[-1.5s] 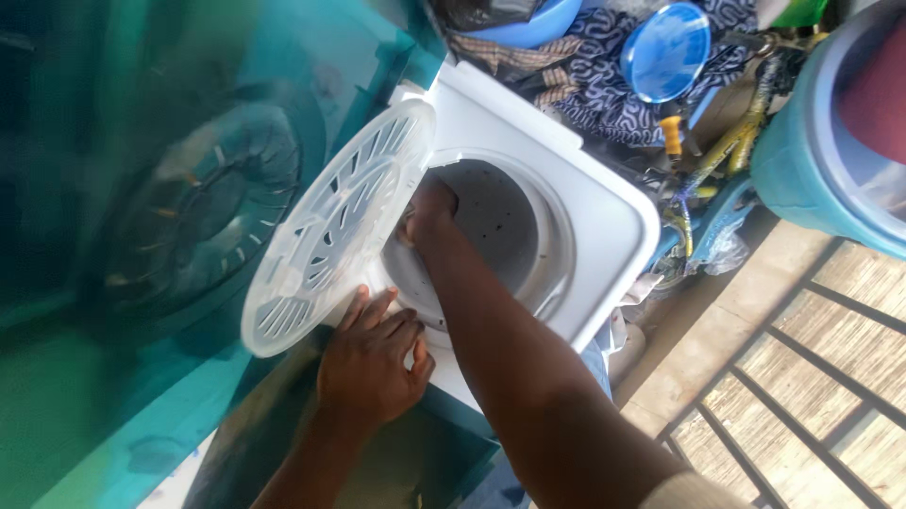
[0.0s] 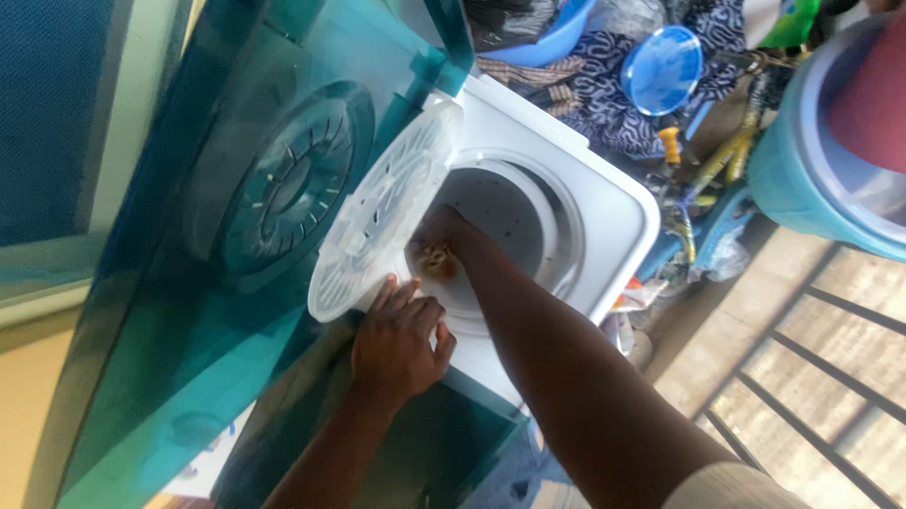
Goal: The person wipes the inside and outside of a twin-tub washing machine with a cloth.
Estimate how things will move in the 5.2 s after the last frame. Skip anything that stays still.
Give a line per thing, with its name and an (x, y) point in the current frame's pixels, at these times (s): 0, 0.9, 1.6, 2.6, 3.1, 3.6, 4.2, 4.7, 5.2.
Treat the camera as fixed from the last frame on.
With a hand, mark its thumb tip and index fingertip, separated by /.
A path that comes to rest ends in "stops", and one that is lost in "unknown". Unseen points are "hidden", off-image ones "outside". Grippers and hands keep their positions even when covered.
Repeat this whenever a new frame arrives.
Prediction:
small brownish patterned cloth: (435, 259) (434, 286) (466, 229) (508, 248) (497, 215) (477, 254) (474, 283) (491, 236) (475, 235)
right hand: (411, 227)/(408, 233) (413, 244)/(416, 256) (454, 240)/(460, 245) (482, 258)/(486, 262) (483, 226)/(486, 227) (483, 260)/(485, 260) (464, 277)/(467, 276) (478, 248)/(479, 233) (464, 250)/(465, 236)

